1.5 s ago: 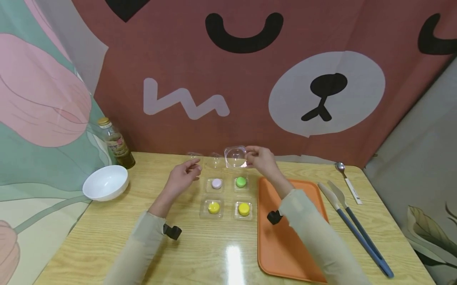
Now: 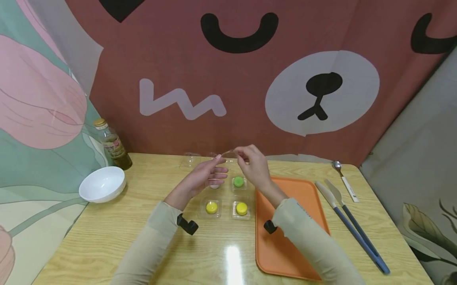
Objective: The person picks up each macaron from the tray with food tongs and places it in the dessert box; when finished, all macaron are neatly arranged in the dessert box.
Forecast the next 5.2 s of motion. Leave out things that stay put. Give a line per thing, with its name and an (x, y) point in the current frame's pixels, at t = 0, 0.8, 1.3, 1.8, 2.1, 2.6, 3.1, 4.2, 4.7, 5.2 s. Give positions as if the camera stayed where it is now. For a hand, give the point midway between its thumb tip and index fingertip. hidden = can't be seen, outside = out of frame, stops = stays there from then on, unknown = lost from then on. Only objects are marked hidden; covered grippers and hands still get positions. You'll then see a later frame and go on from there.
clear plastic dome lid: (227, 158) (225, 159) (225, 161) (222, 166) (219, 168) (214, 176) (213, 181) stops
left hand: (225, 159) (219, 157) (221, 158) (220, 162) (216, 167) (211, 173) (210, 177) stops
right hand: (238, 154) (233, 159) (233, 160) (229, 166) (225, 170) (219, 175) (218, 178) stops

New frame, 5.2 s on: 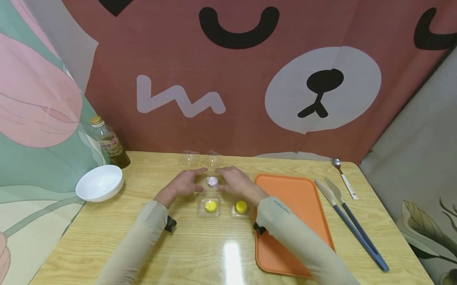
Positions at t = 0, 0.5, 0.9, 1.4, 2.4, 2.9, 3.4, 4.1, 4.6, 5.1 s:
right hand: (217, 180) (216, 180) (216, 180) (215, 181) (216, 181) (216, 182) (216, 182) (216, 181) (231, 174) (241, 177)

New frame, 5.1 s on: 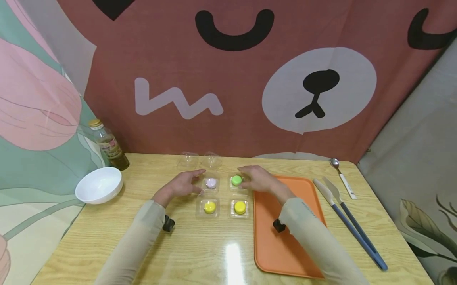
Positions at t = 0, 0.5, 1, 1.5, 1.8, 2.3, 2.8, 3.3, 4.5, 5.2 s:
clear plastic dome lid: (211, 160) (211, 160) (211, 160) (211, 160) (212, 160) (213, 160) (216, 160) (223, 158) (234, 170) (241, 161)
left hand: (206, 180) (201, 173) (208, 155) (214, 157) (215, 159) (218, 161) (219, 160) (229, 157) (240, 169) (238, 156)

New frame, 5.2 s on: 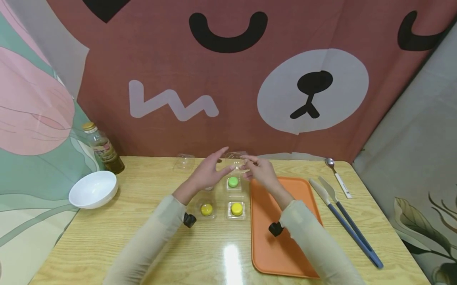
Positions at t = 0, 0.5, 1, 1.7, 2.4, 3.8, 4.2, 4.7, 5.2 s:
clear plastic dome lid: (237, 162) (236, 160) (235, 161) (234, 167) (234, 175) (233, 181) stops
left hand: (234, 157) (230, 157) (230, 157) (232, 163) (232, 172) (232, 179) stops
right hand: (244, 159) (242, 154) (242, 159) (242, 164) (240, 173) (239, 181) (238, 181) (239, 182) (243, 180)

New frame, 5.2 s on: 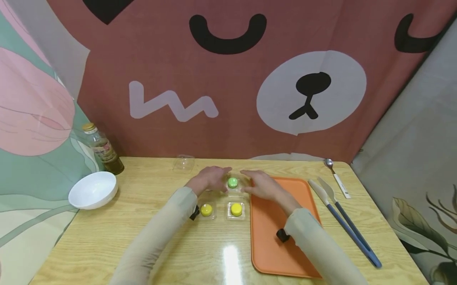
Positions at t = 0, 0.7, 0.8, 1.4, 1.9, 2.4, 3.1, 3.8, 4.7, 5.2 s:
clear plastic dome lid: (184, 162) (184, 162) (184, 162) (185, 163) (185, 163) (187, 161) (219, 168) (233, 181) (237, 186) (240, 181)
left hand: (232, 180) (225, 166) (218, 160) (186, 160) (186, 162) (188, 159) (221, 167) (234, 180) (242, 185) (236, 173)
right hand: (242, 181) (243, 204) (243, 205) (240, 207) (239, 206) (239, 206) (240, 206) (253, 180) (249, 181) (251, 176)

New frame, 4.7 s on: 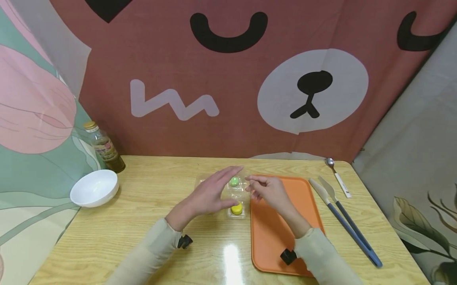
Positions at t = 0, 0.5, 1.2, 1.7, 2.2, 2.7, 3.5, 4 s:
clear plastic dome lid: (238, 185) (241, 180) (240, 181) (240, 188) (239, 192) (238, 201) (236, 206) (236, 207)
left hand: (243, 185) (237, 172) (238, 181) (237, 185) (237, 191) (235, 198) (234, 206) (235, 206)
right hand: (249, 180) (251, 175) (254, 179) (251, 188) (250, 193) (247, 200) (244, 206) (244, 206)

